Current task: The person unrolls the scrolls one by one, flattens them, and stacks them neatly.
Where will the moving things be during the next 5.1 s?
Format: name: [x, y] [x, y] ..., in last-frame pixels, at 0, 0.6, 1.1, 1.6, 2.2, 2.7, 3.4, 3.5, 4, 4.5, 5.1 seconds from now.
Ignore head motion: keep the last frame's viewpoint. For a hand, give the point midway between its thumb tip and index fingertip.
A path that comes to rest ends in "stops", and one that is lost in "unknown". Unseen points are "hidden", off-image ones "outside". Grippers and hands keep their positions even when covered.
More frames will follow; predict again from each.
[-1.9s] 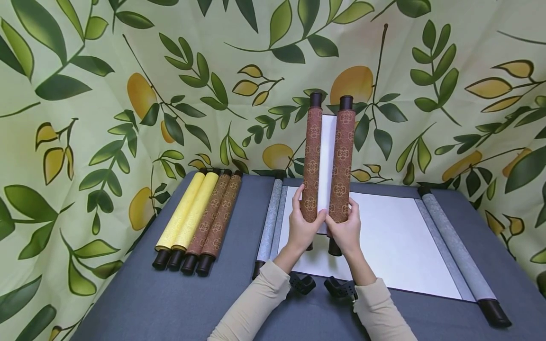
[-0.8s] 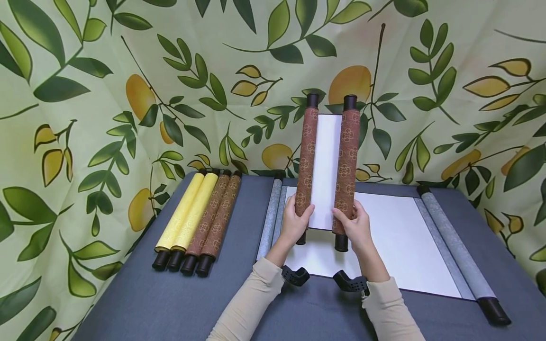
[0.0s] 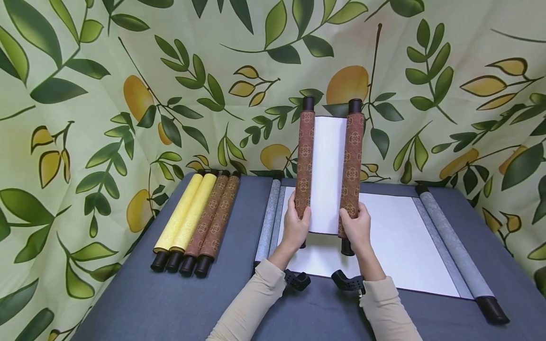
left hand: [305, 198] [306, 199] [304, 198] [298, 194] [301, 197] [298, 197] [296, 200] [296, 200] [292, 194] [289, 194] [293, 199]
right hand: [349, 207] [350, 208] [355, 203] [361, 201] [366, 204] [368, 201] [369, 203] [370, 203] [379, 201] [381, 202] [375, 205]

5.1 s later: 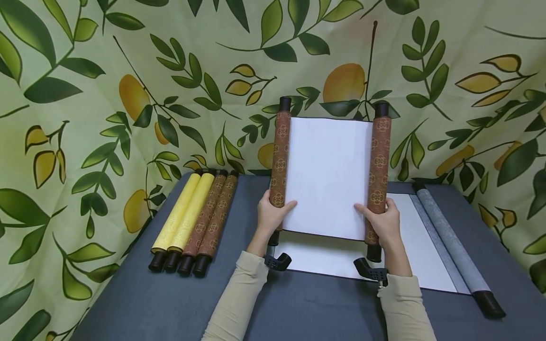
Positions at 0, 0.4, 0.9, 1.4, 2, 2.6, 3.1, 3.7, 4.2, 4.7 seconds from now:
left hand: [290, 197] [285, 195] [283, 194] [281, 194] [279, 191] [274, 188] stops
right hand: [372, 202] [375, 202] [377, 200] [378, 201] [385, 200] [385, 198] [389, 197] [386, 200] [391, 203] [395, 199]

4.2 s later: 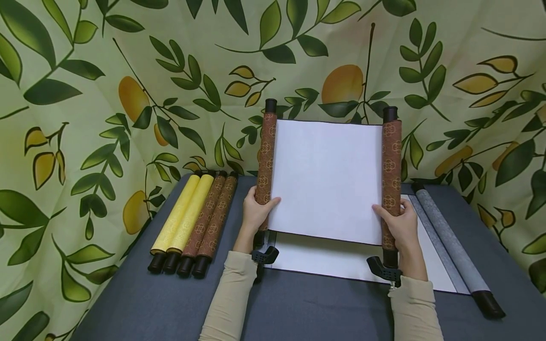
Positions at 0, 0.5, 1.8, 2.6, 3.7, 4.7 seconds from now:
left hand: [273, 193] [271, 191] [269, 188] [268, 191] [261, 190] [260, 191]
right hand: [390, 203] [394, 200] [405, 204] stops

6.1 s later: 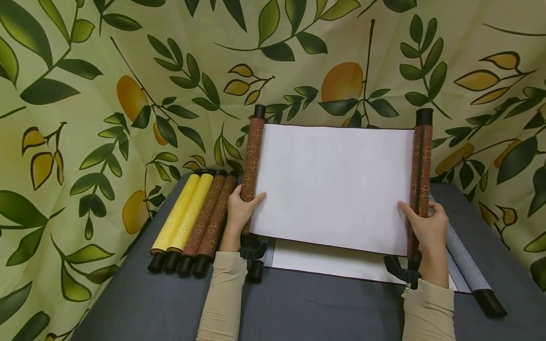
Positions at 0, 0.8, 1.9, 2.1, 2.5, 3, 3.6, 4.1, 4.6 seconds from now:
left hand: [257, 189] [251, 187] [248, 188] [246, 188] [245, 188] [244, 186] stops
right hand: [419, 204] [419, 207] [421, 206] [423, 205] [430, 205] [434, 204] [436, 207] stops

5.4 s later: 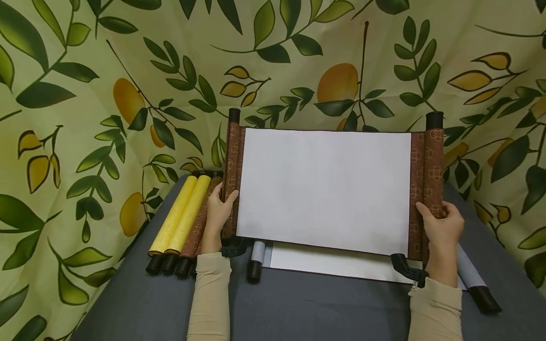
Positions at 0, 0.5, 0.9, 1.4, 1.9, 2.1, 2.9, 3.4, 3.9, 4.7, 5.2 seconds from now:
brown patterned scroll: [325, 189] [327, 189] [328, 191] [328, 204] [328, 222] [329, 224] [337, 223] [334, 229] stops
left hand: [231, 186] [226, 179] [234, 183] [235, 192] [240, 208] [241, 211] [247, 207] [250, 215] [244, 214] stops
right hand: [434, 204] [437, 200] [439, 200] [438, 207] [429, 224] [429, 225] [442, 226] [438, 229] [431, 230] stops

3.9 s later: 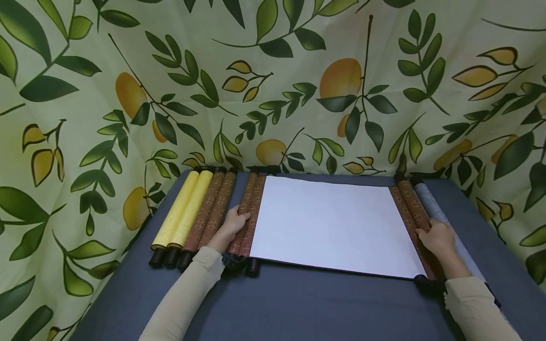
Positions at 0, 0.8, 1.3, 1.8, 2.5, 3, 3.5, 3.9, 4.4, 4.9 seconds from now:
brown patterned scroll: [211, 213] [211, 213] [211, 213] [211, 213] [211, 213] [211, 213] [206, 212] [208, 210] [214, 211] [225, 211]
left hand: [246, 210] [247, 209] [247, 210] [235, 210] [202, 206] [202, 213] [202, 214] [204, 214] [209, 216] [219, 221]
right hand: [433, 227] [433, 224] [434, 224] [376, 214] [263, 231] [216, 236] [213, 238] [212, 235] [220, 227] [234, 227]

